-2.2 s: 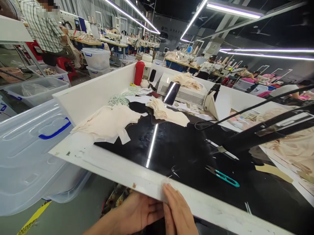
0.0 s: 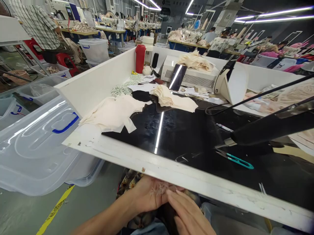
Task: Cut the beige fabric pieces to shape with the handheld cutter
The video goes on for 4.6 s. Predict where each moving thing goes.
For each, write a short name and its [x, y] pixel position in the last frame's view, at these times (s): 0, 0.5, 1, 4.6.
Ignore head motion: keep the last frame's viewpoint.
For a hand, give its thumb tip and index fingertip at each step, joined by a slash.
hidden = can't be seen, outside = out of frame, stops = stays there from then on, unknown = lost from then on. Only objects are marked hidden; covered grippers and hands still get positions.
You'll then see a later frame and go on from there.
bunch of tiny fabric scraps: [159, 190] [195, 217] hidden hidden
left hand: [169, 172]/[176, 177] [194, 197]/[205, 211] unknown
right hand: [178, 210]/[168, 195] [213, 217]/[196, 200] unknown

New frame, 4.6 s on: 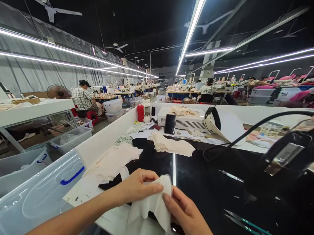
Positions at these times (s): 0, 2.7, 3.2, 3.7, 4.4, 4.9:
black handheld electric cutter: [280, 163] [250, 160] [257, 183] [249, 186] stops
beige fabric piece: [151, 208] [170, 199] [172, 195] [169, 193] stops
left hand: [168, 190]/[159, 190] [180, 227]/[178, 206] [180, 216]/[181, 212] [194, 229]/[186, 230] [191, 224]/[190, 227] [193, 223]/[191, 224]
right hand: [163, 195]/[153, 194] [222, 158]/[235, 157] [225, 182]/[237, 165] [218, 188]/[229, 168] [219, 190]/[228, 169] [218, 193]/[229, 172]

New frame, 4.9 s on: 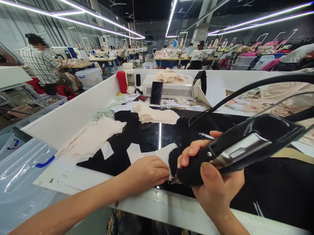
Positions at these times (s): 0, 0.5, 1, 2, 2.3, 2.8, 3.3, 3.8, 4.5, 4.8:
black handheld electric cutter: [238, 148] [239, 148] [245, 150] [246, 143] [246, 143] [236, 139] [242, 146] [243, 145] [237, 147] [237, 146]
left hand: [172, 177]/[170, 178] [171, 178]/[171, 177] [168, 178]/[170, 177] [172, 181]/[168, 178] [171, 175]/[167, 178] [170, 174]/[167, 176] [168, 171]/[163, 175] [168, 174]/[170, 178] [164, 177]/[171, 180] [163, 176]/[170, 180]
right hand: [201, 158]/[214, 135] [198, 158]/[211, 136] [210, 155]/[222, 134] [206, 148]/[221, 131] [206, 149]/[221, 131] [199, 145]/[213, 128] [201, 152]/[216, 134] stops

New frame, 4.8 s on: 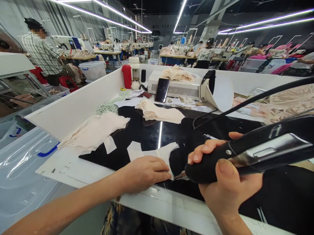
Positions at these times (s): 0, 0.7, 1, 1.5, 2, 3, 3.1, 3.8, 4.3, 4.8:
black handheld electric cutter: [254, 150] [256, 147] [254, 147] [252, 147] [248, 148] [244, 118] [244, 118] [242, 124] stops
beige fabric piece: [153, 157] [153, 157] [153, 157] [153, 157] [151, 162] [158, 166] [156, 167] [154, 166] stops
left hand: [165, 174]/[172, 179] [165, 174]/[171, 179] [165, 174]/[172, 179] [166, 174]/[173, 179] [168, 206]/[169, 205] [172, 170]/[180, 166] [170, 173]/[179, 172] [178, 168]/[182, 163] [178, 168]/[182, 162] [176, 166]/[180, 161]
right hand: [215, 154]/[231, 135] [217, 149]/[234, 132] [210, 149]/[229, 133] [207, 148]/[227, 133] [209, 150]/[224, 135] [213, 119]/[227, 119] [212, 122]/[226, 122] [210, 126]/[222, 127] [208, 126]/[221, 125] [210, 126]/[225, 126]

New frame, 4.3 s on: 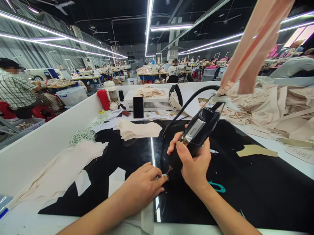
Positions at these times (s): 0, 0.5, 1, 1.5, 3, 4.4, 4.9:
black handheld electric cutter: [196, 135] [197, 134] [196, 133] [196, 134] [201, 137] [199, 143] [206, 143]
left hand: [164, 188]/[167, 180] [162, 187]/[165, 179] [162, 186]/[166, 179] [162, 186]/[166, 179] [158, 189]/[163, 187] stops
right hand: [173, 141]/[183, 138] [174, 140]/[186, 138] [175, 139]/[185, 137] [174, 140]/[184, 138] [180, 141]/[191, 132] [178, 149]/[189, 135] [182, 147]/[195, 134]

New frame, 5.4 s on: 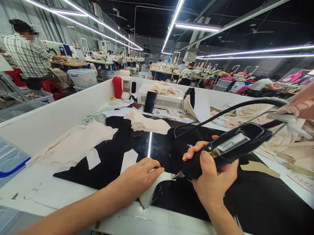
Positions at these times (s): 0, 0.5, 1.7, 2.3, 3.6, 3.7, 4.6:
black handheld electric cutter: [226, 149] [236, 159] [231, 150] [213, 145] [218, 151] [215, 149] [203, 143]
beige fabric piece: [146, 179] [146, 176] [144, 173] [144, 173] [145, 177] stops
left hand: [152, 175]/[163, 171] [144, 178]/[157, 179] [167, 217]/[166, 183] [168, 222]/[166, 183] [157, 226]/[159, 192] [158, 226]/[159, 191] [160, 221]/[162, 191]
right hand: [198, 148]/[214, 141] [198, 157]/[220, 148] [200, 150]/[216, 143] [188, 144]/[201, 138] [186, 152]/[204, 144] [183, 149]/[201, 142] [177, 145]/[192, 138]

